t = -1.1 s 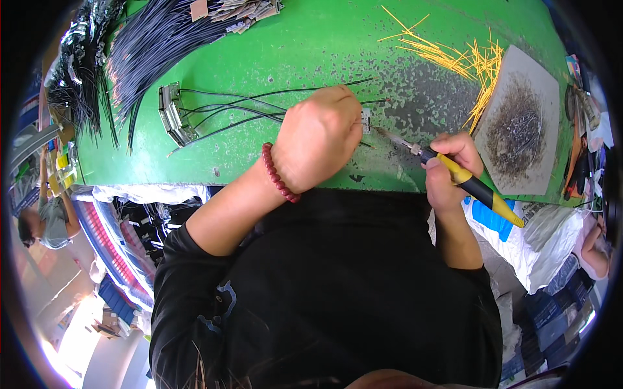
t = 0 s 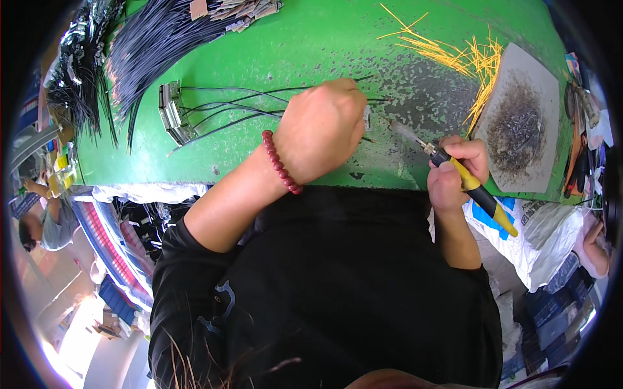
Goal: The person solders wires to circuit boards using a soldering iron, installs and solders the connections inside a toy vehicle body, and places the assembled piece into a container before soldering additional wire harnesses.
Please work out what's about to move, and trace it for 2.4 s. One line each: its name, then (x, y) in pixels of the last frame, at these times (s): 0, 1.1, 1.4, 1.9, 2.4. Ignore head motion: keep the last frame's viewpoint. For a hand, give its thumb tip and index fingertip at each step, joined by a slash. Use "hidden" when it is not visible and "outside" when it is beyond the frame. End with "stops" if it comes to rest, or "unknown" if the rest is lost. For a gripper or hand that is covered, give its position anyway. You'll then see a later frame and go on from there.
yellow and black soldering iron: (461, 179) (435, 135) (435, 139) (438, 129) (429, 148)
black wire with small circuit board: (255, 96) (250, 105) (249, 108) (253, 107) (255, 107)
left hand: (353, 116)/(348, 117) (362, 110)/(357, 103) (364, 119)/(355, 117) (362, 133)/(358, 128) (361, 130)/(357, 122)
right hand: (442, 162)/(450, 151) (381, 104)/(406, 73) (380, 120)/(416, 89) (382, 121)/(398, 75) (377, 128)/(405, 90)

